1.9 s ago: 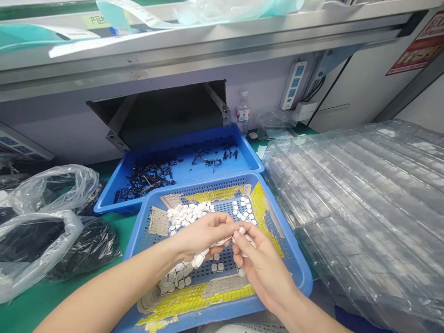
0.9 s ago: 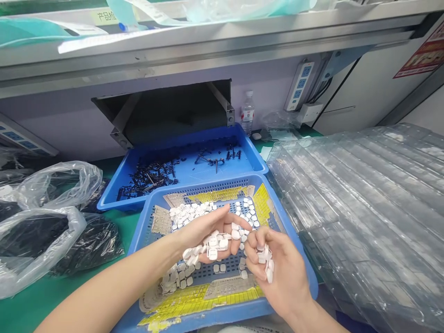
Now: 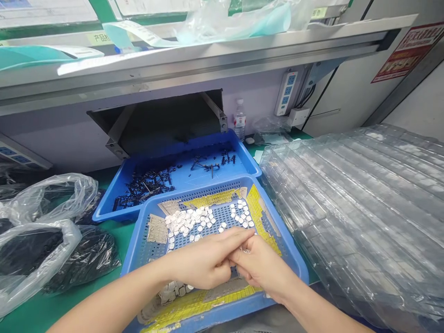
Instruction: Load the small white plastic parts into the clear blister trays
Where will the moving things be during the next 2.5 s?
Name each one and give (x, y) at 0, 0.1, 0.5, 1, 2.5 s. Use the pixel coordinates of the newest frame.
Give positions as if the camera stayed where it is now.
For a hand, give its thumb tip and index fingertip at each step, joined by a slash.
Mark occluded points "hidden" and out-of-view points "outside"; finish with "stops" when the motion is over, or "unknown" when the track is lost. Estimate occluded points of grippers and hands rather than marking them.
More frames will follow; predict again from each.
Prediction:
handful of small white plastic parts: (239, 252) (236, 249) (257, 243) (227, 235) (230, 243)
left hand: (225, 262)/(259, 232) (224, 258)/(253, 228) (230, 215)/(237, 217) (232, 240)/(247, 223) (224, 244)/(244, 219)
right hand: (223, 244)/(232, 255) (228, 238)/(235, 251) (260, 231)/(253, 229) (238, 232)/(228, 224) (246, 230)/(245, 236)

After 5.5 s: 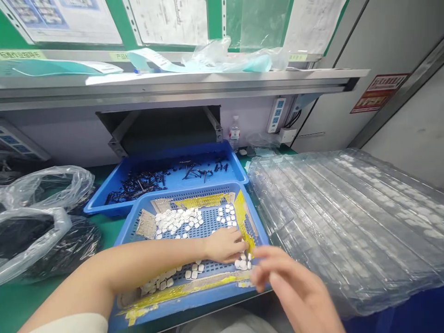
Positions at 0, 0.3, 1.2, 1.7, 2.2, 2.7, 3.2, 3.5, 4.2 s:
handful of small white plastic parts: (241, 256) (223, 230) (224, 236) (215, 234) (226, 235) (201, 228) (194, 249) (201, 240) (231, 230)
left hand: (242, 258)/(244, 252) (225, 232)/(226, 236) (222, 223)/(219, 228) (216, 208)/(216, 225) (216, 203)/(222, 224) (209, 196)/(220, 217) (217, 205)/(228, 235) (218, 205)/(226, 235) (218, 215)/(219, 217)
right hand: (264, 258)/(253, 253) (245, 223)/(244, 213) (233, 220)/(221, 214) (217, 225)/(214, 227) (228, 223)/(230, 226) (210, 229)/(209, 226) (203, 246)/(199, 253) (210, 237)/(211, 240) (225, 226)/(222, 231)

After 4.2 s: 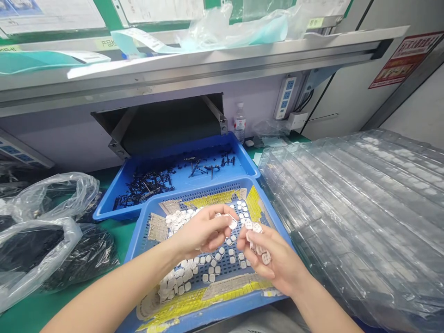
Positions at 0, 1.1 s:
left hand: (235, 218)/(237, 221) (212, 195)/(226, 204)

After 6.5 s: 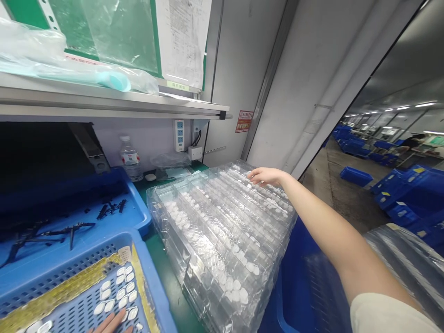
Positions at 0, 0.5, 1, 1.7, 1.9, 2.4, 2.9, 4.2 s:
handful of small white plastic parts: hidden (138, 332) (127, 295) (102, 311) (67, 317) (69, 313) outside outside
right hand: (247, 179)/(246, 179) (228, 319)/(198, 303) unknown

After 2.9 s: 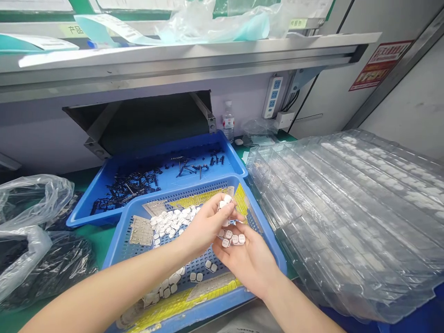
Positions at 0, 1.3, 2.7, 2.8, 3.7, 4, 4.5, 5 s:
handful of small white plastic parts: (230, 229) (243, 239) (251, 240) (249, 241) (247, 242) (244, 245) (242, 249) outside
left hand: (237, 202)/(234, 209) (240, 211)/(238, 219) (223, 218)/(220, 215) (221, 212)/(219, 212) (207, 218)/(207, 214) (206, 215)/(207, 219) (247, 240)/(252, 237) (228, 221)/(228, 221)
right hand: (233, 219)/(227, 219) (238, 218)/(239, 220) (252, 216)/(250, 225) (249, 216)/(246, 224) (238, 221)/(240, 226) (235, 222)/(236, 227) (237, 216)/(231, 232) outside

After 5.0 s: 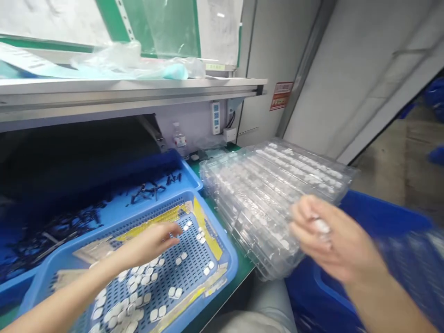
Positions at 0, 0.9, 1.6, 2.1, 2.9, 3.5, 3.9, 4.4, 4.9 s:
handful of small white plastic parts: (321, 228) (265, 150) (286, 168) (286, 163) hidden hidden hidden hidden hidden
few small white plastic parts: hidden hidden hidden hidden hidden (182, 234) (184, 233) (189, 232) (191, 250)
left hand: (182, 238)/(184, 238) (216, 199)/(206, 208) (274, 155)/(271, 152) (217, 164)/(219, 166) (196, 228)/(194, 220) (182, 237)/(182, 229) (180, 243)/(186, 233) (183, 243)/(190, 224) (150, 268)/(158, 264)
right hand: (300, 203)/(307, 219) (261, 150)/(261, 148) (282, 172)/(280, 170) (286, 166)/(288, 171) (217, 285)/(210, 289) (190, 230)/(191, 226) (193, 229)/(192, 226) (192, 232)/(187, 230) (188, 236)/(185, 235)

